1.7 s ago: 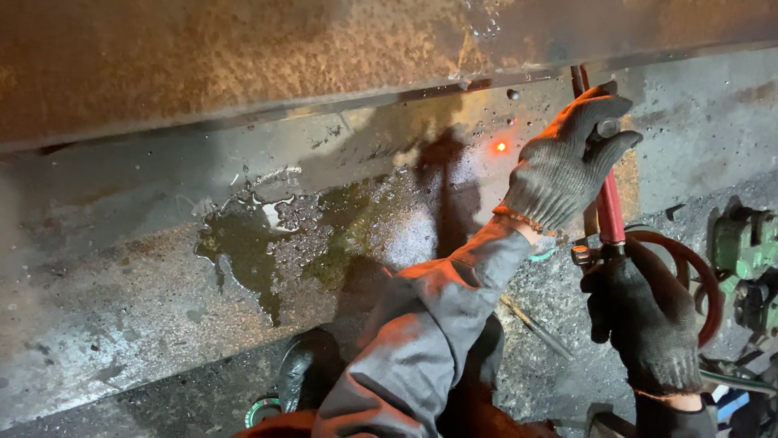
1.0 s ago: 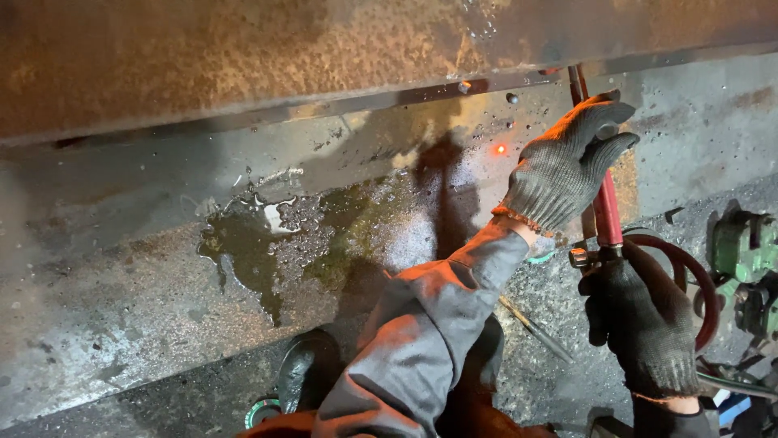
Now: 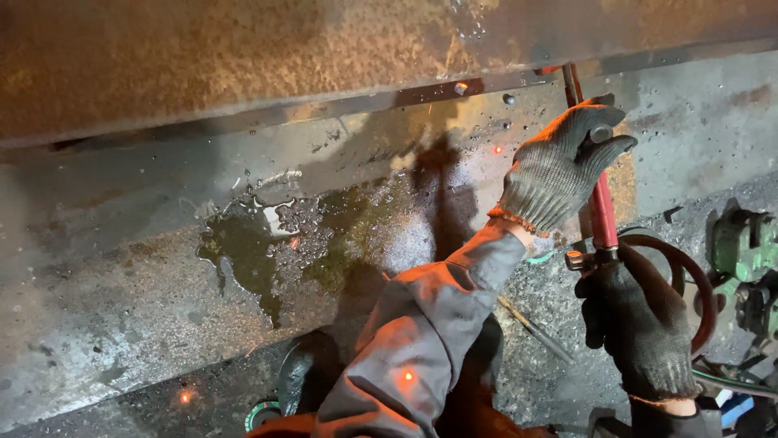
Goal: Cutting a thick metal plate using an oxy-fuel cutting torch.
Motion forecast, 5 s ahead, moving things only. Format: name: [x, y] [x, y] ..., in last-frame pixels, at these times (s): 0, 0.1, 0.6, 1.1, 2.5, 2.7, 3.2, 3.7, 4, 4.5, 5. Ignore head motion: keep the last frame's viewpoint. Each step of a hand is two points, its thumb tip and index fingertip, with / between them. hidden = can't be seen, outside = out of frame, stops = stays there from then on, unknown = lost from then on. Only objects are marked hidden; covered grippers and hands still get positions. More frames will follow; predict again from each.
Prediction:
left hand: [630, 148]/[608, 120] [630, 148]/[608, 119] [627, 151]/[606, 120] [624, 153]/[607, 118] [618, 157]/[603, 126] [618, 156]/[601, 129] [608, 154]/[604, 120] [611, 156]/[604, 128] [613, 158]/[602, 132] [618, 161]/[603, 133] [618, 164]/[604, 136]
right hand: [613, 262]/[595, 248] [611, 262]/[594, 249] [609, 265]/[594, 248] [606, 265]/[594, 247] [602, 270]/[593, 250] stops

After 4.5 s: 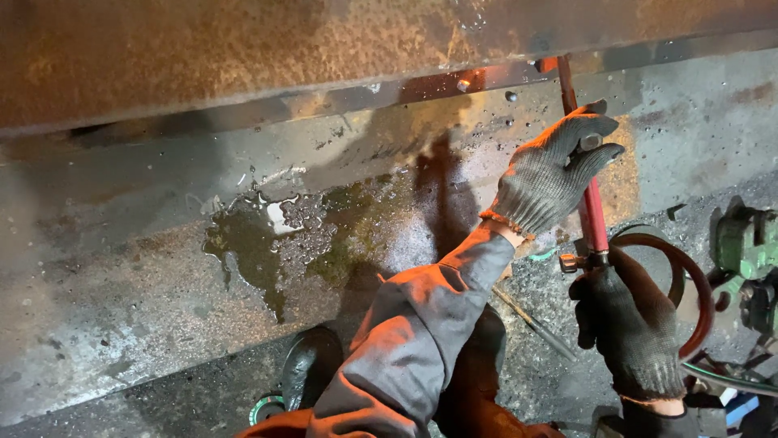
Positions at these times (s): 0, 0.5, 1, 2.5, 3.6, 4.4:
red-handled oxy-fuel cutting torch: [591, 195] [590, 197] [590, 199] [571, 207] stops
left hand: [617, 158]/[602, 131] [617, 161]/[603, 134] [616, 163]/[603, 138] [587, 174]/[588, 151] [596, 179]/[589, 153] [598, 180]/[590, 152]
right hand: [601, 269]/[592, 251] [601, 271]/[590, 255] [601, 274]/[588, 256] [583, 288]/[570, 262] stops

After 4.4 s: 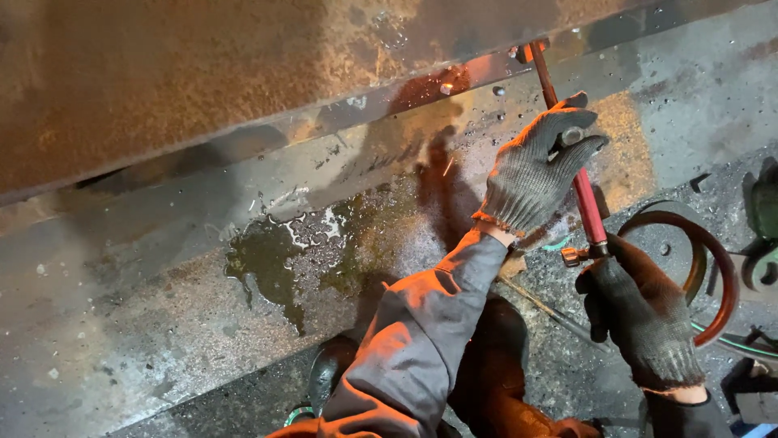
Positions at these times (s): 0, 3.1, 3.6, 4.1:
red-handled oxy-fuel cutting torch: [582, 186] [521, 246] [499, 212] [658, 353]
left hand: [599, 148]/[589, 120] [457, 249]/[439, 245] [449, 216]/[435, 217] [658, 271]/[631, 250]

